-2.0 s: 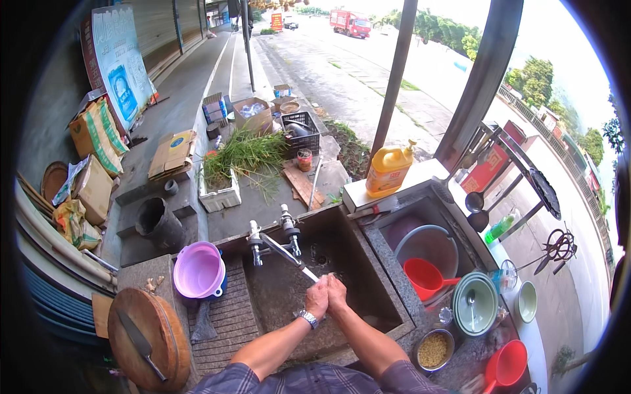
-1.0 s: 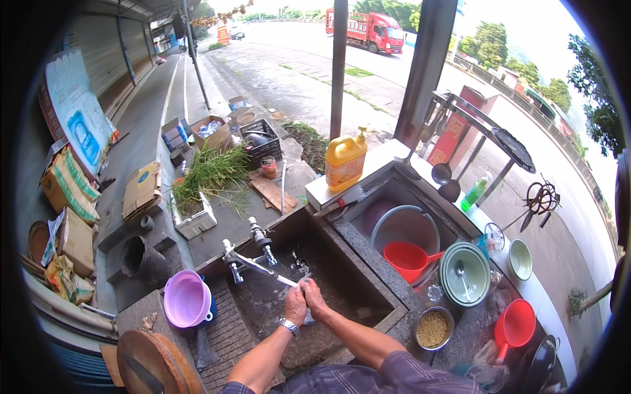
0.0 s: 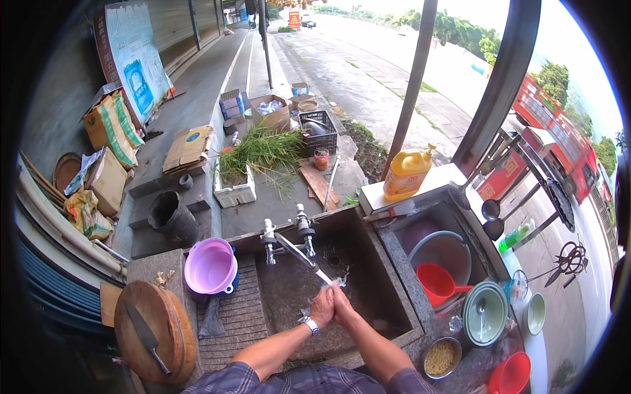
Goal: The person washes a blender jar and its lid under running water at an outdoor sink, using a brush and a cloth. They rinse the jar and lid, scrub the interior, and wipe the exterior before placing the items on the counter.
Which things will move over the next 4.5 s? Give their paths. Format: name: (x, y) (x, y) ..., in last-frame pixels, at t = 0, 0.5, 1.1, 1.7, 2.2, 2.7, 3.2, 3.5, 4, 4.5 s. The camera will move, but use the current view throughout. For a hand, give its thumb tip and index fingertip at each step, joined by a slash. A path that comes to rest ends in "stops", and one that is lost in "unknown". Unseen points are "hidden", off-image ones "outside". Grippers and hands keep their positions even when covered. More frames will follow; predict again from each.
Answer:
small silver-grey scouring cloth: (305, 315) (312, 306) (321, 296) (326, 307) (330, 316) (337, 305) (333, 271) (331, 288) (327, 317) (327, 317)
left hand: (330, 289)/(331, 290) (334, 287)/(337, 293) (338, 293)/(338, 295) (334, 287)/(338, 294) (333, 281)/(335, 287) (335, 297)/(337, 290) (331, 272)/(339, 278) (334, 277)/(342, 275) (319, 280)/(331, 280) (330, 298)/(325, 287)
right hand: (334, 282)/(322, 288) (338, 285)/(341, 280) (346, 280)/(332, 288) (339, 288)/(341, 282) (338, 284)/(341, 281) (347, 279)/(337, 289) (342, 278)/(334, 274) (333, 284)/(329, 276) (324, 297)/(337, 279) (354, 287)/(338, 292)

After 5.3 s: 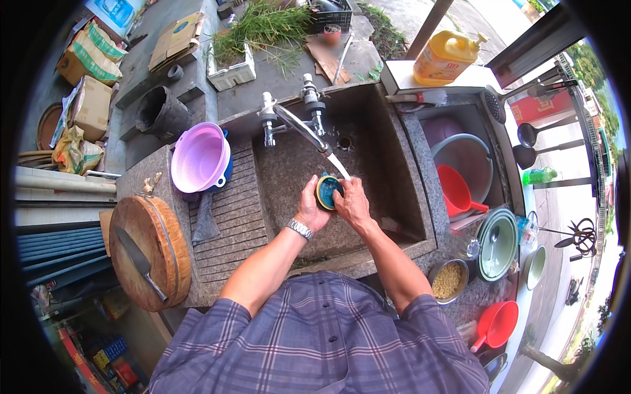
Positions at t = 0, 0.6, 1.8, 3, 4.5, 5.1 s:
teal blender lid: (329, 192) (331, 189) (333, 187) (334, 187) (438, 200) (437, 199)
left hand: (317, 176)/(333, 179) (322, 173)/(335, 176) (343, 206)/(327, 168) (337, 189)/(339, 184) (295, 239)/(286, 224) (300, 220)/(306, 196)
right hand: (337, 190)/(341, 181) (333, 202)/(331, 198) (342, 191)/(338, 195) (336, 196)/(355, 173) (432, 196)/(459, 179) (470, 381)/(469, 385)

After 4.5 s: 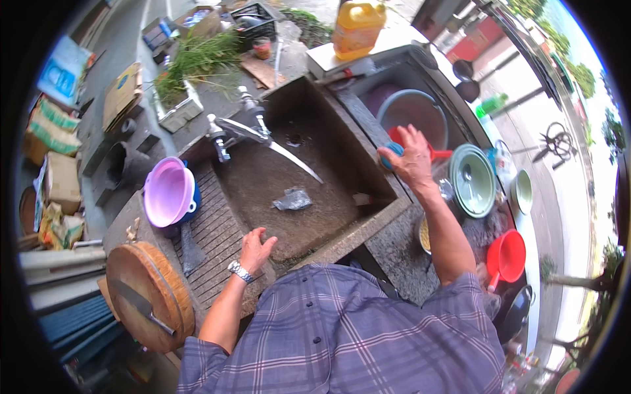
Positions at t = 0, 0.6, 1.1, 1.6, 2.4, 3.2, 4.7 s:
clear blender jar with teal base and handle: hidden (472, 296) (473, 295) (430, 237) (272, 210) (215, 229) (297, 189)
small silver-grey scouring cloth: (293, 200) (293, 200) (293, 200) (293, 200) hidden (311, 207) (214, 252)
left hand: (274, 241)/(262, 231) (275, 223)/(272, 199) (294, 237)/(290, 221) (319, 237)/(315, 225) (264, 243)/(246, 226) (216, 243)/(210, 249) (292, 186)/(282, 174)
right hand: (383, 152)/(403, 127) (503, 316)/(504, 322) (472, 301)/(468, 300) (456, 271)/(452, 264) (255, 252)/(250, 244) (318, 216)/(314, 209) (342, 79)/(336, 71)

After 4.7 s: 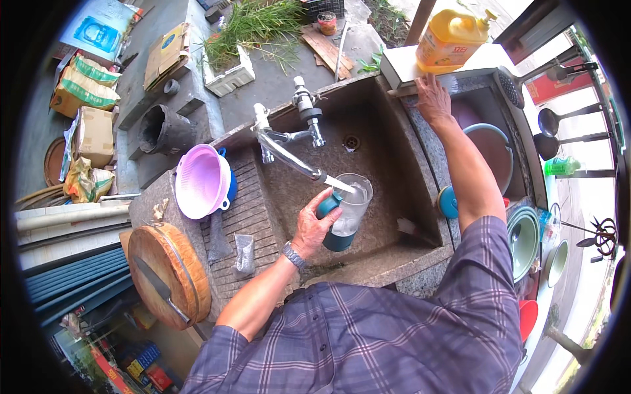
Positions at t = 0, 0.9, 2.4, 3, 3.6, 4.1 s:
clear blender jar with teal base and handle: (345, 212) (343, 216) (349, 227) (337, 226) (311, 231) (321, 228)
wooden-handled brush with red collar: (411, 90) (426, 94) (374, 178) (358, 192) (349, 204) (347, 211)
left hand: (341, 211)/(333, 191) (336, 210)/(330, 193) (349, 224)/(342, 202) (344, 213)/(338, 192) (335, 215)/(320, 214) (340, 208)/(334, 192)
right hand: (424, 93)/(419, 82) (414, 101)/(413, 92) (369, 164)/(373, 166) (364, 180)/(368, 168) (362, 186)/(369, 180) (357, 192)/(362, 179)

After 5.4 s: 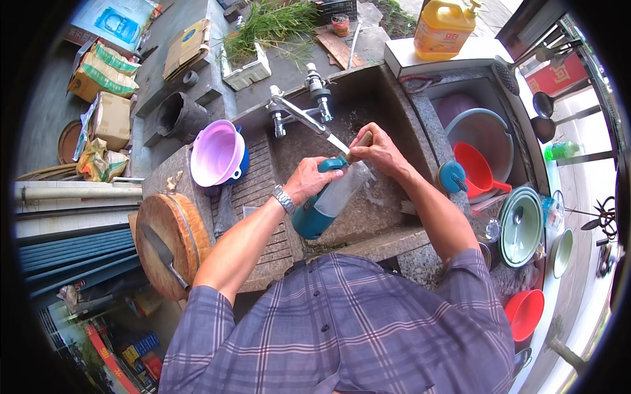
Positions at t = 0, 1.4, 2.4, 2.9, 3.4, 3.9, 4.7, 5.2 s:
wooden-handled brush with red collar: (352, 157) (355, 153) (358, 166) (349, 162) (345, 177) (347, 166) (360, 157) (357, 160)
right hand: (353, 152)/(357, 143) (368, 133)/(375, 122) (361, 154)/(368, 143) (358, 146)/(366, 137) (353, 155)/(358, 146) (348, 156)/(354, 145) (358, 154)/(364, 144) (360, 154)/(366, 145)

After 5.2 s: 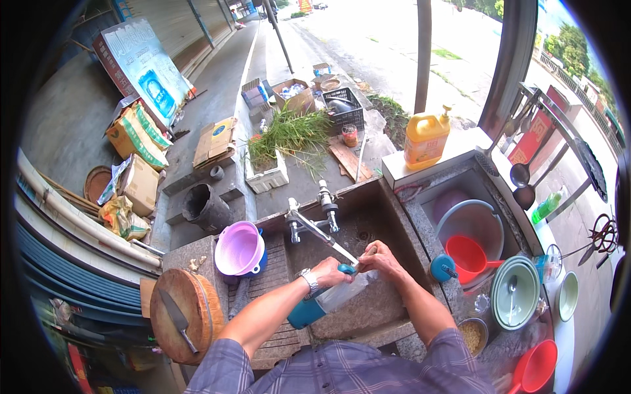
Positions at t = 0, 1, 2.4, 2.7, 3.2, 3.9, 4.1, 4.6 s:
clear blender jar with teal base and handle: (327, 297) (333, 292) (340, 290) (339, 294) (339, 291) (333, 293) stops
wooden-handled brush with red collar: (361, 263) (354, 264) (354, 261) (355, 274) (354, 265) (353, 280) (350, 267) (357, 258)
left hand: (353, 279)/(339, 280) (346, 273)/(344, 267) (341, 274)/(340, 267) (339, 277)/(338, 274) (343, 274)/(342, 270) (341, 279)/(339, 271) stops
right hand: (363, 258)/(369, 250) (359, 259)/(366, 250) (355, 255)/(359, 246) (354, 261)/(357, 252) (356, 253)/(360, 244) (356, 260)/(361, 251) (352, 261)/(357, 252) (367, 244)/(373, 235)

